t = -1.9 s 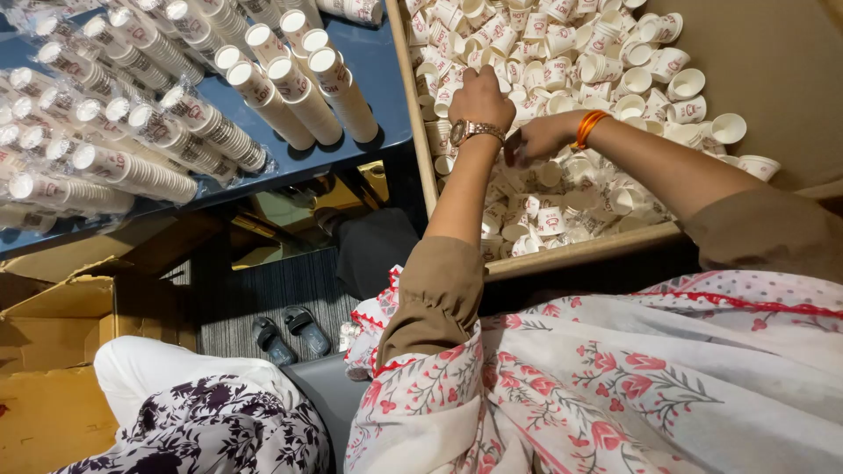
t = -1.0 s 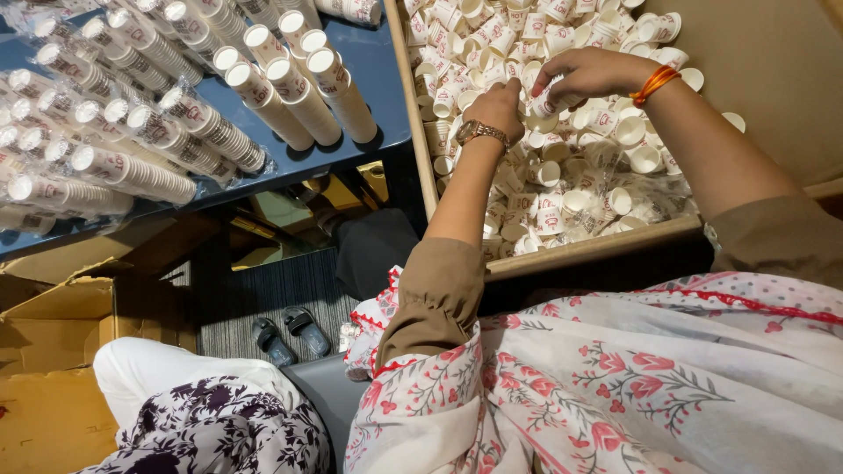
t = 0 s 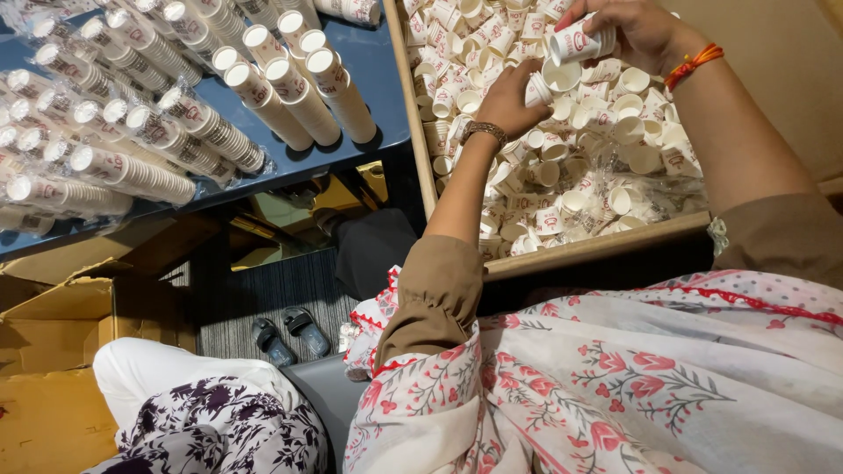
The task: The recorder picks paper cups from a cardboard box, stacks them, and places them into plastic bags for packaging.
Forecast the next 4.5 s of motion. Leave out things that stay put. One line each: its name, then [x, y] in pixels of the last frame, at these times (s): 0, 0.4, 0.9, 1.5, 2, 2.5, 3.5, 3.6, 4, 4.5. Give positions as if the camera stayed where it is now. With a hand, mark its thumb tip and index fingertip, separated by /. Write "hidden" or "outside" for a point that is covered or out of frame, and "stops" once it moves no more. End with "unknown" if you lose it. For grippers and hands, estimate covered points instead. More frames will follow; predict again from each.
stack of white paper cups: [536, 91] [531, 78] [531, 76] [535, 74] [546, 79] [544, 72] [536, 68] stops
short stack of printed paper cups: [581, 42] [580, 39] [579, 33] [568, 48] [567, 63] hidden hidden hidden hidden hidden
left hand: [549, 109]/[539, 63] [552, 95]/[532, 61] [553, 93]/[531, 57] [560, 86]/[531, 53] [561, 97]/[540, 53] [554, 95]/[536, 48] [542, 89]/[524, 40] [542, 89]/[523, 40] stops
right hand: [587, 30]/[561, 31] [581, 32]/[562, 26] [565, 58]/[561, 29] [553, 57]/[548, 42] [547, 55]/[540, 56] [551, 33]/[529, 50] [520, 183]/[513, 177] [524, 177]/[518, 171] [527, 177]/[522, 168] [529, 143]/[535, 138]

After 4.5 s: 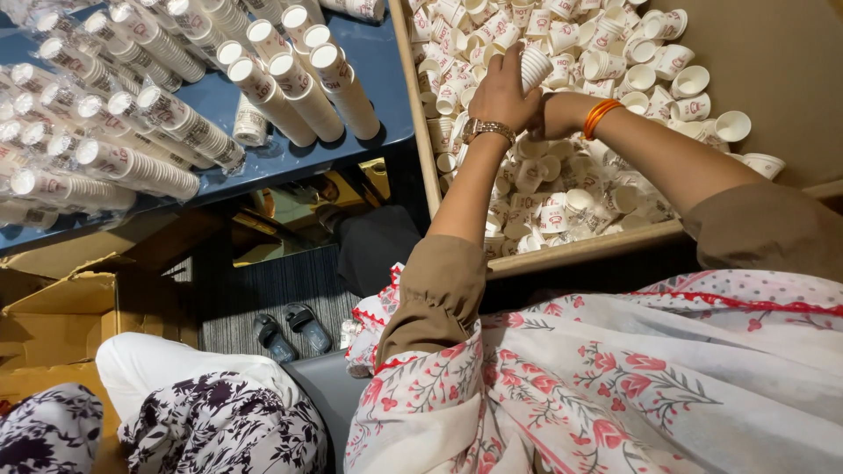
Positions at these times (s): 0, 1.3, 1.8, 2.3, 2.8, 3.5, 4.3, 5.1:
right hand: [528, 144]/[533, 138] [523, 183]/[534, 178] [520, 187]/[514, 191] [556, 144]/[545, 134] [542, 60]/[547, 67] [548, 34]/[539, 59] [537, 189]/[525, 186] [534, 156]/[525, 161]

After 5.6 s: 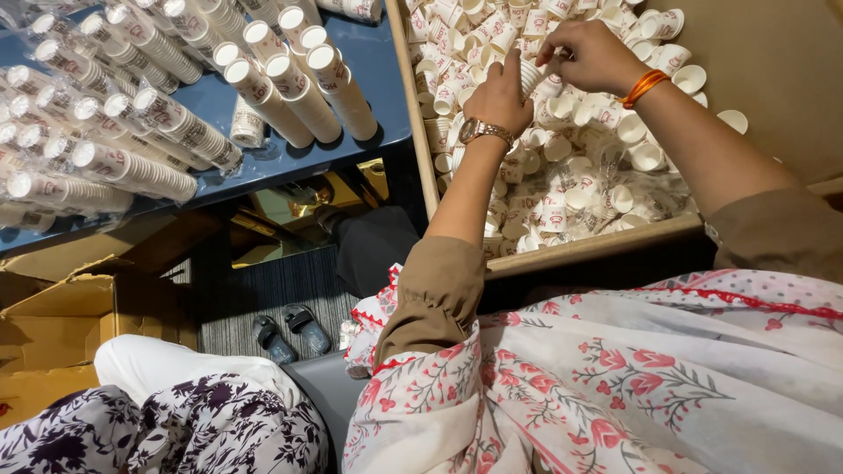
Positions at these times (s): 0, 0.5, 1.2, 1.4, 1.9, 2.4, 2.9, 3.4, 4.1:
right hand: [553, 68]/[544, 62] [548, 54]/[534, 48] [530, 68]/[516, 28] [540, 33]/[531, 22] [540, 124]/[536, 109] [522, 178]/[498, 155] [529, 171]/[535, 155] [554, 109]/[553, 86] [542, 40]/[550, 47]

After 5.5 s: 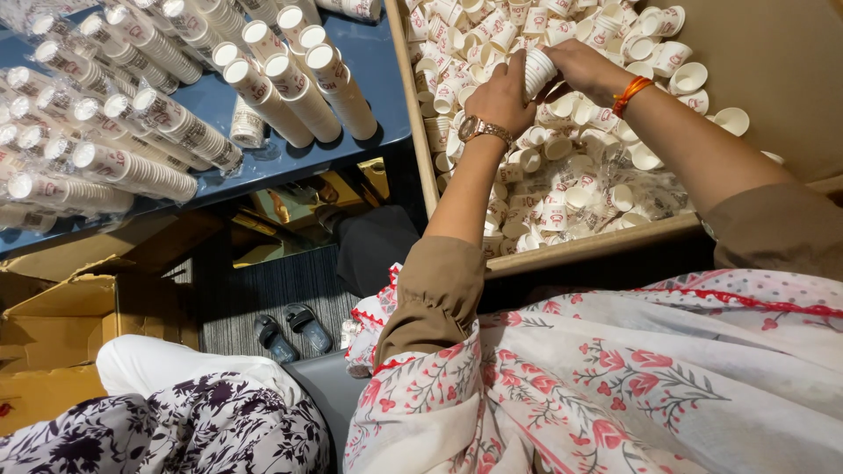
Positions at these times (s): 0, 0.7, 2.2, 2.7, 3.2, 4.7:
white paper cup with red print: hidden hidden hidden hidden [561, 32] [543, 31]
right hand: [540, 45]/[529, 73] [554, 33]/[555, 45] [556, 158]/[558, 147] [560, 140]/[563, 123] [558, 56]/[576, 37] [559, 24]/[569, 33]

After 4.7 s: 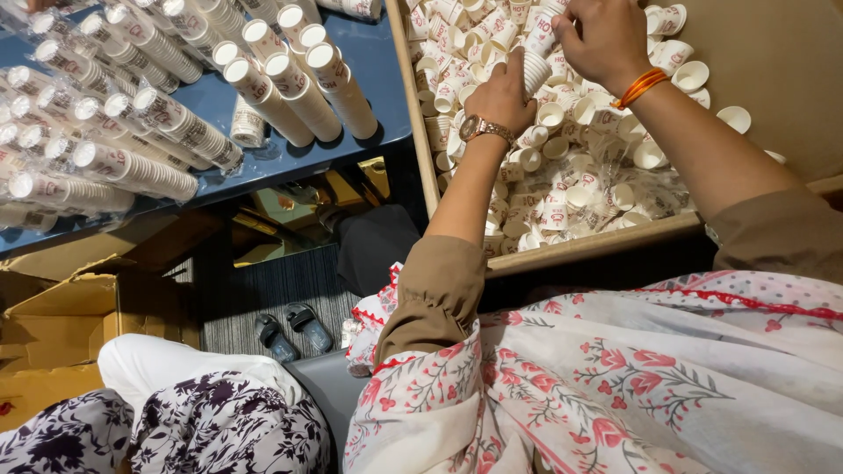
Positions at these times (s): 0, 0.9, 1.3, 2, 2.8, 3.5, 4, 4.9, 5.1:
right hand: [560, 23]/[570, 32] [537, 54]/[548, 59] [562, 22]/[565, 43] [526, 190]/[510, 173] [519, 196]/[493, 165] [517, 197]/[487, 175] [513, 228]/[486, 213] [527, 204]/[512, 198] [529, 174]/[516, 160]

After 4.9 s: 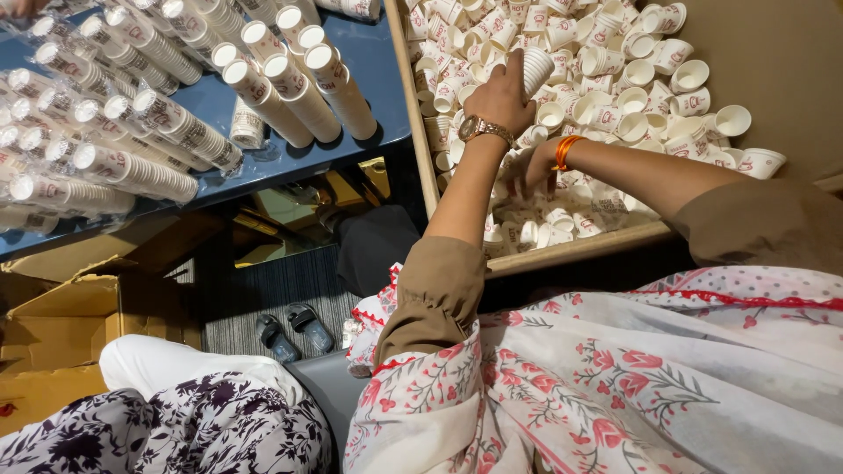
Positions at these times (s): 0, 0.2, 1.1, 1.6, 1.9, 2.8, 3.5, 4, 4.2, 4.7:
stack of white paper cups: [535, 70] [534, 70] [534, 67] [537, 69] [541, 76] [530, 94] [544, 81] [544, 80] [544, 88] [540, 85]
left hand: [532, 104]/[516, 48] [531, 104]/[515, 47] [530, 100]/[516, 45] [532, 101]/[520, 46] [536, 106]/[529, 50] [531, 113]/[521, 85] [537, 112]/[529, 66] stops
right hand: [526, 203]/[511, 198] [528, 173]/[515, 160] outside/[578, 7] [543, 45]/[544, 42] [538, 45]/[539, 54] [519, 65]/[508, 63] [557, 7]/[537, 29] [554, 58]/[548, 66] [545, 97]/[545, 101] [541, 94]/[532, 104]

